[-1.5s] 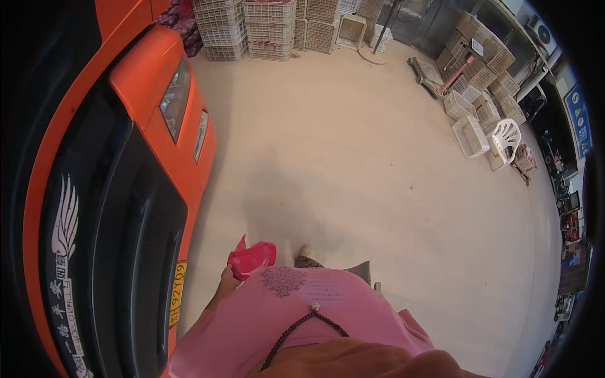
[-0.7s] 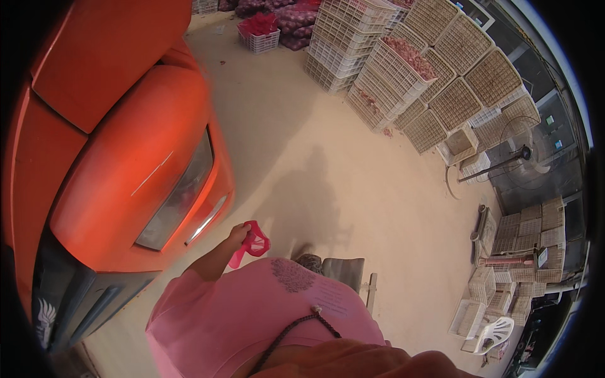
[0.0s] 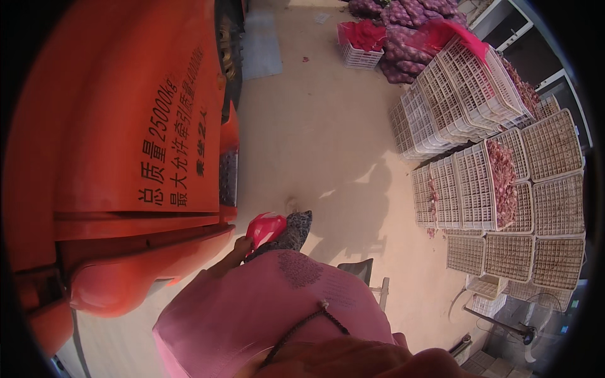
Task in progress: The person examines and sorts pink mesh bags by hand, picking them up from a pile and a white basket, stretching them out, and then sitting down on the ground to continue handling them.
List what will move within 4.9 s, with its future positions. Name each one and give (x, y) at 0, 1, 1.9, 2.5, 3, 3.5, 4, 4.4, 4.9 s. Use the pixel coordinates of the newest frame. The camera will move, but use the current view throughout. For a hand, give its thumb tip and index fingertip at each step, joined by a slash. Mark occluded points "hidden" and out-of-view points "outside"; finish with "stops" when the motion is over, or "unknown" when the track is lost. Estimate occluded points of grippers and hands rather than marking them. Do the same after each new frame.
pink mesh bag: (266, 229) (270, 95) (311, 12) (330, 25) (332, 25) (328, 13) (329, 9) (336, 17) (337, 20)
small folding stool: (364, 280) (379, 41) (360, 16) (344, 44) (333, 33) (330, 16) hidden hidden hidden
left hand: (252, 238)/(253, 241) (264, 92)/(265, 98) (308, 11)/(307, 13) (323, 18)/(323, 20) (328, 18)/(328, 20) (320, 11)/(323, 11) (322, 5)/(328, 6) (331, 3)/(331, 1) (321, 9)/(322, 8)
right hand: (370, 255)/(378, 253) (381, 131)/(385, 135) (351, 78)/(353, 82) (327, 63)/(326, 66) (325, 64)/(324, 65) (336, 67)/(334, 67) (354, 33)/(357, 32) (355, 26)/(355, 26) (360, 29)/(360, 26)

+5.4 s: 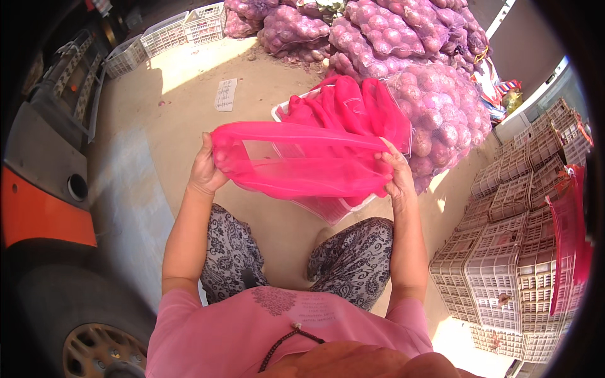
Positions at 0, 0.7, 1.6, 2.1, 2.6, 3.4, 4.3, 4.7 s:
pink mesh bag: (302, 163) (280, 161) (280, 163) (305, 156) (289, 164) (271, 168) (300, 154) (283, 165)
left hand: (203, 133)/(225, 136) (204, 129)/(208, 122) (196, 125)/(204, 127) (231, 134)/(242, 139) (212, 127)/(215, 123) (195, 127)/(202, 121) (234, 139)/(241, 135) (189, 125)/(210, 131)
right hand: (385, 150)/(377, 146) (362, 160)/(356, 165) (362, 166)/(355, 162) (387, 150)/(384, 144) (359, 160)/(358, 154) (345, 184)/(342, 175) (385, 152)/(383, 146) (368, 163)/(359, 155)

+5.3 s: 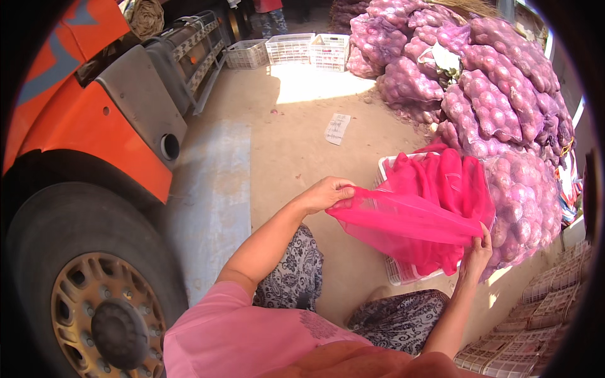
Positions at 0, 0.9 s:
left hand: (353, 189)/(355, 190) (319, 159)/(336, 179)
right hand: (472, 233)/(475, 223) (469, 229)/(463, 223)

